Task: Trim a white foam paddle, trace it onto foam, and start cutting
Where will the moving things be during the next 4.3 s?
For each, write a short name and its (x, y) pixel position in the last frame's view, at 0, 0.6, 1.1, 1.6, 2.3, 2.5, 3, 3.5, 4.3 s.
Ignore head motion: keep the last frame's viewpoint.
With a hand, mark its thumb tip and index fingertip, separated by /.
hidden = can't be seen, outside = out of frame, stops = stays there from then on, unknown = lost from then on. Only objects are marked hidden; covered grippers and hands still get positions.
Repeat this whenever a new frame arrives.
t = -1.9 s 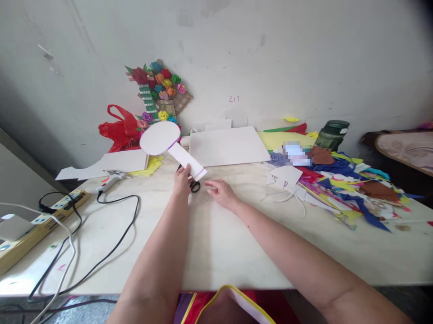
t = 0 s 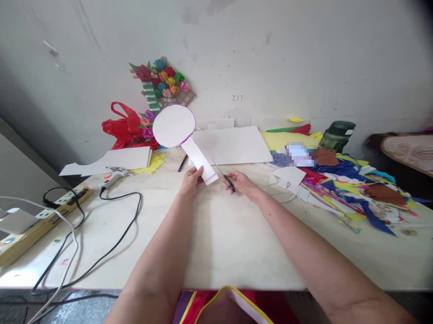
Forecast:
right hand: (222, 180)/(227, 178) (224, 182)/(224, 178) (222, 184)/(221, 184) (221, 184)/(222, 186) (222, 184)/(224, 188) (222, 185)/(224, 187) stops

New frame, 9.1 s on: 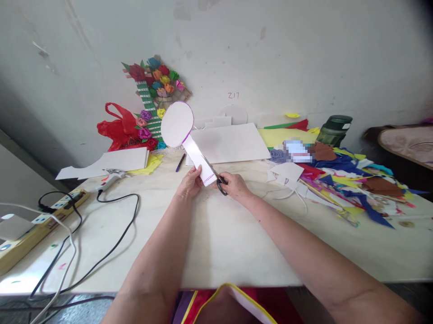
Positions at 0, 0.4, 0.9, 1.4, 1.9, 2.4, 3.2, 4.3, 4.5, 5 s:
white foam paddle: (185, 138) (186, 138) (189, 141) (187, 140) (183, 139) (180, 135) (186, 135) (182, 131) (184, 127) (187, 131)
black-handled scissors: (216, 177) (216, 177) (217, 176) (217, 176) (224, 173) (229, 172) hidden (223, 173) stops
left hand: (203, 168)/(205, 164) (202, 168)/(205, 164) (204, 168)/(207, 165) (203, 169)/(206, 165) (202, 168)/(204, 164) (202, 167)/(203, 164) (200, 166)/(201, 161) (189, 161)/(196, 159) (193, 162)/(197, 159) (199, 164)/(199, 161)
right hand: (216, 184)/(218, 183) (216, 184)/(218, 183) (217, 183)/(219, 181) (218, 183)/(219, 181) (220, 177)/(222, 175) (223, 171)/(227, 176) unknown

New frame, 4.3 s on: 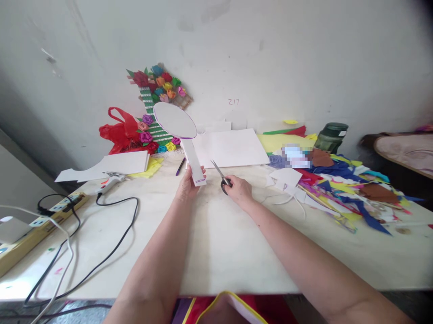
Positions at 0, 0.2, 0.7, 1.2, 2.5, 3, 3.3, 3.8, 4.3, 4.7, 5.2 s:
white foam paddle: (183, 136) (185, 132) (188, 136) (193, 135) (200, 133) (193, 134) (187, 136) (178, 139) (174, 143) stops
black-handled scissors: (223, 177) (223, 177) (221, 178) (222, 176) (223, 175) (224, 175) (220, 179) (215, 182) stops
left hand: (190, 165)/(196, 163) (194, 166)/(197, 163) (200, 168)/(199, 165) (201, 168)/(198, 169) (210, 169)/(209, 170) (208, 168)/(206, 168) (202, 166)/(204, 167) (197, 166)/(199, 165) (193, 166)/(196, 164) stops
right hand: (224, 185)/(225, 179) (224, 185)/(224, 178) (224, 185)/(223, 178) (225, 184)/(224, 177) (216, 182)/(220, 174) (220, 180)/(220, 177) (217, 185)/(219, 182) (212, 192)/(216, 185) stops

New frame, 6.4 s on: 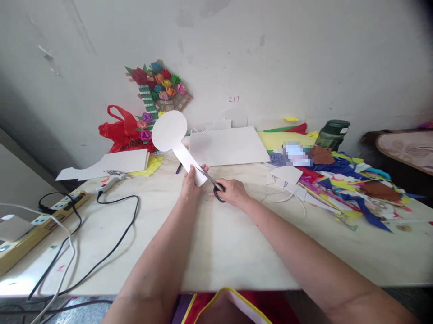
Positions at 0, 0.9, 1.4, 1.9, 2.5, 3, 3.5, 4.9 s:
white foam paddle: (177, 143) (175, 143) (171, 144) (182, 140) (183, 134) (185, 131) (189, 133) (198, 144)
black-handled scissors: (213, 182) (213, 182) (217, 179) (224, 174) (223, 166) (220, 160) stops
left hand: (192, 165)/(195, 163) (191, 165)/(194, 163) (191, 165)/(191, 163) (195, 165)/(191, 166) (187, 158)/(192, 165) (187, 157)/(191, 165) (190, 157)/(194, 166) (167, 155)/(172, 156)
right hand: (212, 192)/(215, 186) (212, 193)/(215, 185) (216, 187)/(219, 182) (225, 179)/(228, 177) (225, 171)/(227, 171) (202, 170)/(202, 169) (222, 183)/(225, 175) (184, 160)/(184, 160)

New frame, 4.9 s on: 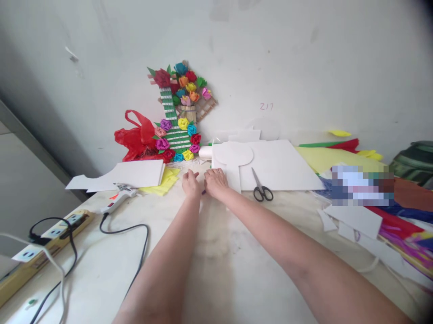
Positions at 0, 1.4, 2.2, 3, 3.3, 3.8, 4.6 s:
black-handled scissors: (260, 188) (260, 188) (260, 188) (273, 179) (226, 166) (220, 160) (211, 152)
white roll: (206, 152) (206, 152) (206, 152) (206, 152) (206, 152) (206, 152) (200, 170)
left hand: (187, 171)/(191, 171) (184, 173)/(188, 173) (203, 172)/(202, 173) (197, 168)/(206, 168) (189, 170)/(195, 171) (182, 175)/(189, 172) (202, 178)/(188, 170)
right hand: (206, 179)/(206, 177) (207, 164)/(210, 159) (230, 169)/(229, 165) (274, 186)/(270, 182) (234, 172)/(230, 170) (212, 153)/(214, 150) (215, 155)/(216, 154)

